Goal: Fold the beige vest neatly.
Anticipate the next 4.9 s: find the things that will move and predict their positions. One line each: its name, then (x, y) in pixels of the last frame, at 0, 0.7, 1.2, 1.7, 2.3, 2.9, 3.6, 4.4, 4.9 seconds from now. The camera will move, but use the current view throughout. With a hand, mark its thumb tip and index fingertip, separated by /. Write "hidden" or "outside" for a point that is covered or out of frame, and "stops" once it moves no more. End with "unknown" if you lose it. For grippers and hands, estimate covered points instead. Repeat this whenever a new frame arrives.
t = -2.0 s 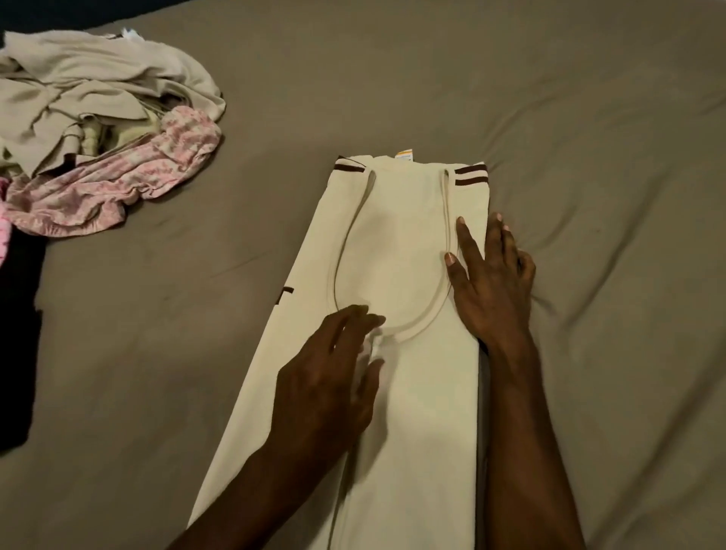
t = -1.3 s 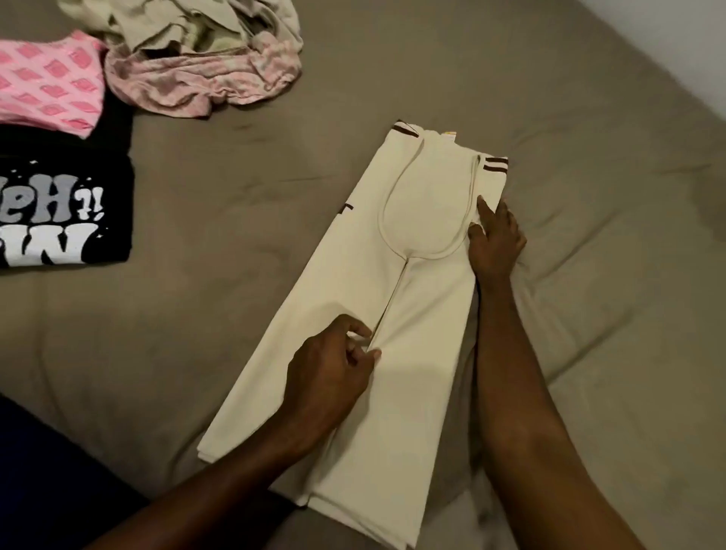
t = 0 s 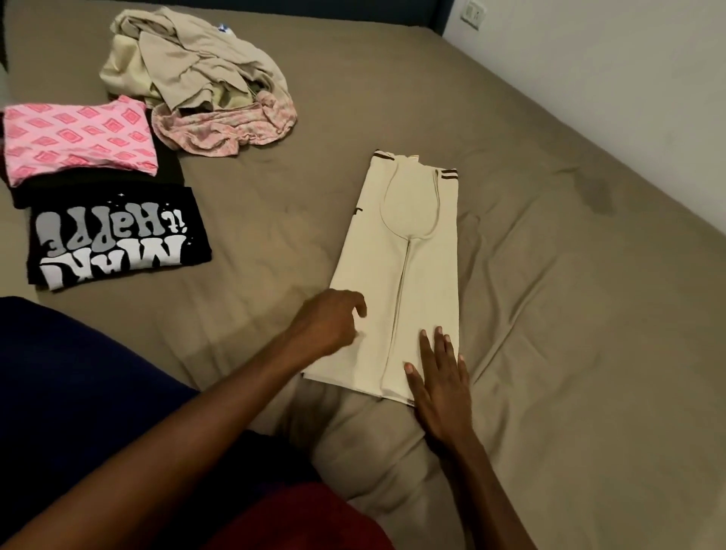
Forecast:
beige vest with brown stripes: (397, 278) (399, 284) (406, 245) (402, 254) (373, 305) (370, 295) (370, 297) (366, 288) (368, 289)
left hand: (348, 330)/(361, 313) (316, 344)/(337, 337) (356, 238)/(356, 249) (338, 254)/(346, 260) (300, 311)/(297, 316) (302, 266)/(294, 288) (315, 271)/(305, 265) (296, 277)/(287, 254) (280, 292)/(300, 270)
right hand: (413, 365)/(425, 331) (450, 363)/(437, 351) (454, 276)/(444, 280) (448, 296)/(438, 300) (422, 367)/(410, 368) (432, 310)/(425, 312) (429, 312)/(434, 325) (382, 319)/(413, 295) (443, 348)/(445, 319)

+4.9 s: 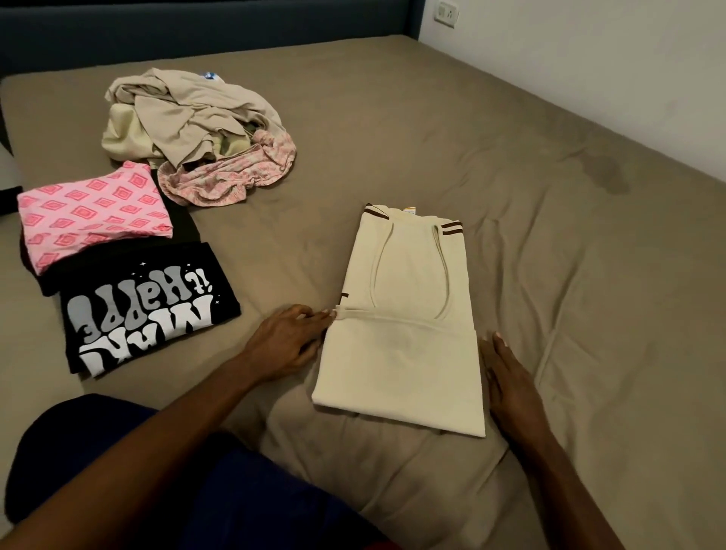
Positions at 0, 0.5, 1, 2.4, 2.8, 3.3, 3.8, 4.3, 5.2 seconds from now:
beige vest with brown stripes: (404, 320) (404, 320) (409, 294) (395, 294) (385, 324) (383, 324) (383, 324) (388, 324) (369, 321)
left hand: (317, 339)/(333, 311) (327, 356)/(345, 322) (346, 316)/(351, 312) (342, 298)/(346, 314) (324, 320)/(319, 347) (343, 319)/(328, 294) (367, 343)/(354, 300) (327, 361)/(335, 332) (309, 275)/(298, 288)
right hand: (491, 369)/(487, 338) (477, 374)/(473, 337) (463, 329)/(451, 321) (456, 294)/(459, 310) (450, 312)/(457, 325) (432, 309)/(450, 307) (409, 321)/(413, 293) (441, 371)/(427, 339) (428, 283)/(440, 287)

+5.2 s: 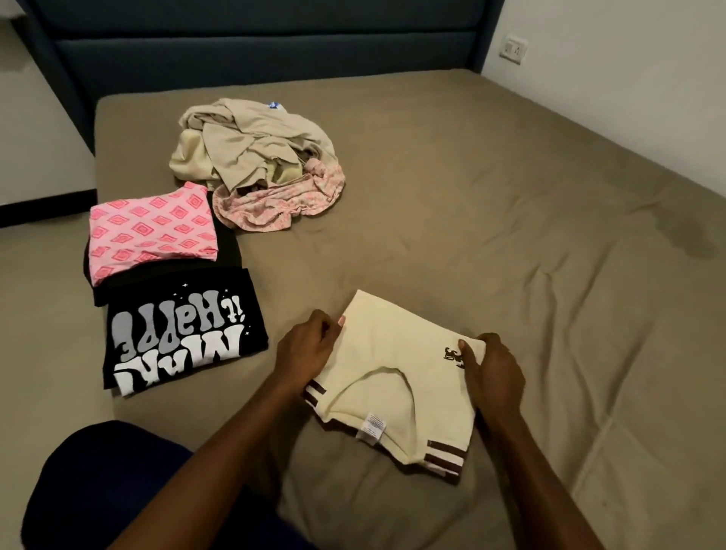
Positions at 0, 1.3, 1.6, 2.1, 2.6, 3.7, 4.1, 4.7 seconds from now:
beige vest with brown stripes: (397, 376) (402, 368) (381, 361) (213, 299) (177, 318) (195, 321) (197, 328) (197, 329)
left hand: (340, 319)/(328, 330) (335, 371)/(340, 366) (302, 348)/(307, 338) (114, 323)/(120, 313) (134, 364)/(131, 357) (139, 356)/(140, 366) (121, 347)/(120, 365) (169, 315)/(143, 297)
right hand: (466, 343)/(479, 347) (424, 327)/(424, 327) (408, 335)/(390, 319) (250, 261)/(233, 252) (225, 265)/(224, 259) (250, 296)/(257, 294) (251, 307)/(269, 298) (213, 296)/(223, 273)

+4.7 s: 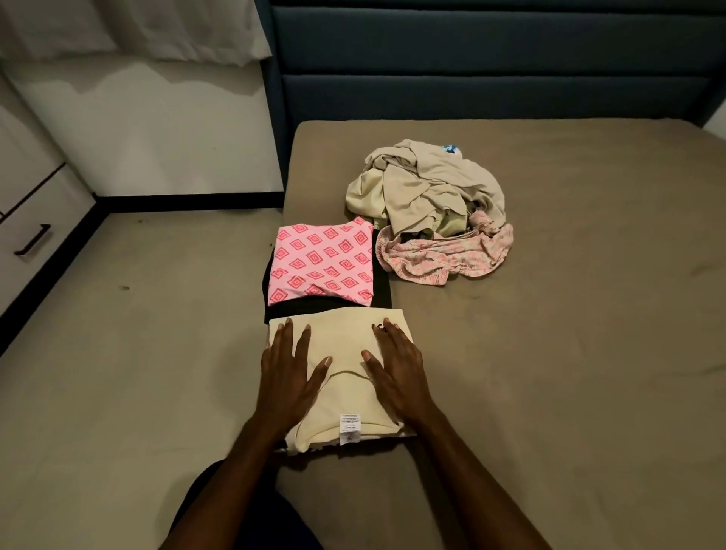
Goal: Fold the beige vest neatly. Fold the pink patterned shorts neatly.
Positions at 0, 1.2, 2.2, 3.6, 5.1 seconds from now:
pink floral shorts: (445, 255) (457, 257) (573, 480) (540, 520) (548, 486)
left hand: (326, 358)/(306, 329) (406, 257)/(404, 244) (477, 532)/(473, 512) (430, 514)/(434, 507) (441, 419)/(457, 427)
right hand: (368, 350)/(377, 324) (437, 291)/(445, 290) outside outside outside

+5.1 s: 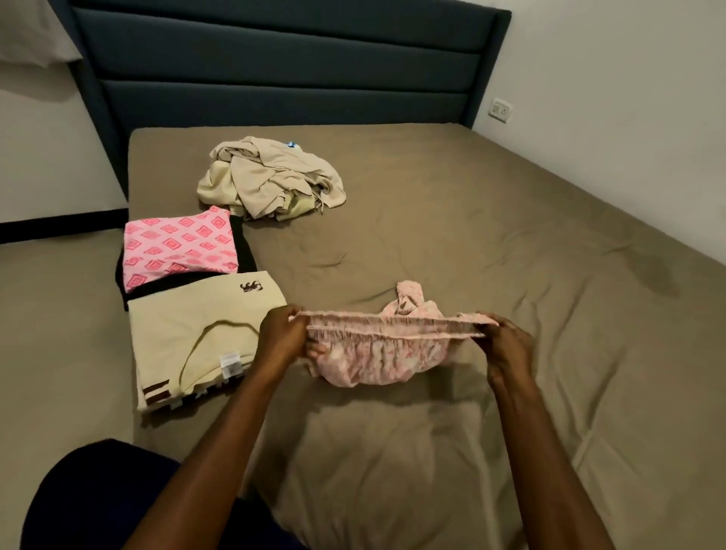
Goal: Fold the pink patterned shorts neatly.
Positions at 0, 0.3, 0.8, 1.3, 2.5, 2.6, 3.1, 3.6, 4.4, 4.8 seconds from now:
pink floral shorts: (386, 346) (404, 224) (466, 141) (418, 352) (424, 369) (424, 369) (425, 363) (443, 372) (429, 369) (427, 370)
left hand: (301, 320)/(315, 322) (351, 151)/(365, 153) (378, 147)/(382, 128) (343, 422)/(340, 402) (496, 417)/(490, 408) (538, 418)/(523, 407) (541, 474)/(541, 447) (567, 440)/(555, 439) (351, 344)/(326, 350) (343, 330)/(326, 332)
right hand: (476, 330)/(477, 317) (511, 168)/(514, 154) (584, 176)/(601, 156) (514, 452)/(515, 430) (519, 347)/(519, 338) (510, 324)/(511, 322) (508, 302)/(511, 304) (544, 319)/(546, 318) (433, 295)/(429, 298) (403, 273)/(413, 270)

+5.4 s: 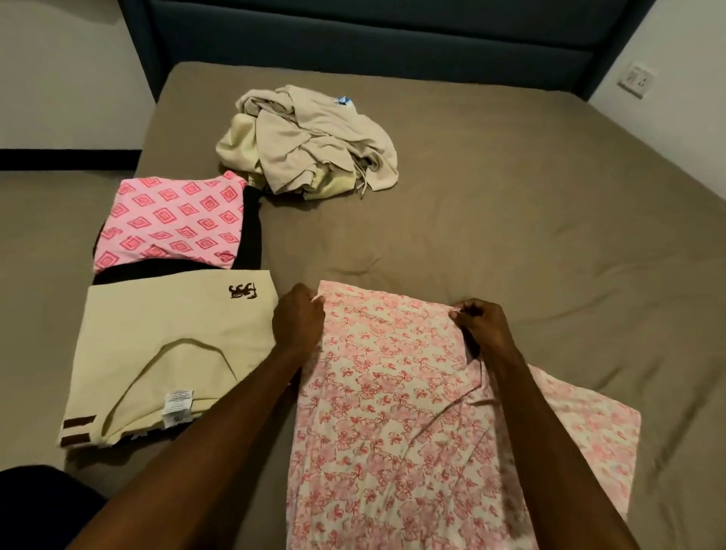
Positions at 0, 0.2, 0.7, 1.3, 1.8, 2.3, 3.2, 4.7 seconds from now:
pink floral shorts: (442, 437) (441, 439) (462, 450) (454, 433) (453, 428) (444, 462) (446, 494) (524, 497)
left hand: (319, 295)/(309, 296) (325, 311)/(315, 293) (506, 357)/(483, 347) (493, 339)/(489, 332) (475, 343)/(479, 324) (453, 417)/(455, 378) (329, 536)/(295, 528) outside
right hand: (454, 319)/(454, 316) (458, 317)/(457, 313) (521, 371)/(525, 370) (512, 354)/(515, 350) (505, 353)/(511, 348) (512, 348)/(522, 343) (338, 390)/(360, 367) (639, 447)/(625, 454)

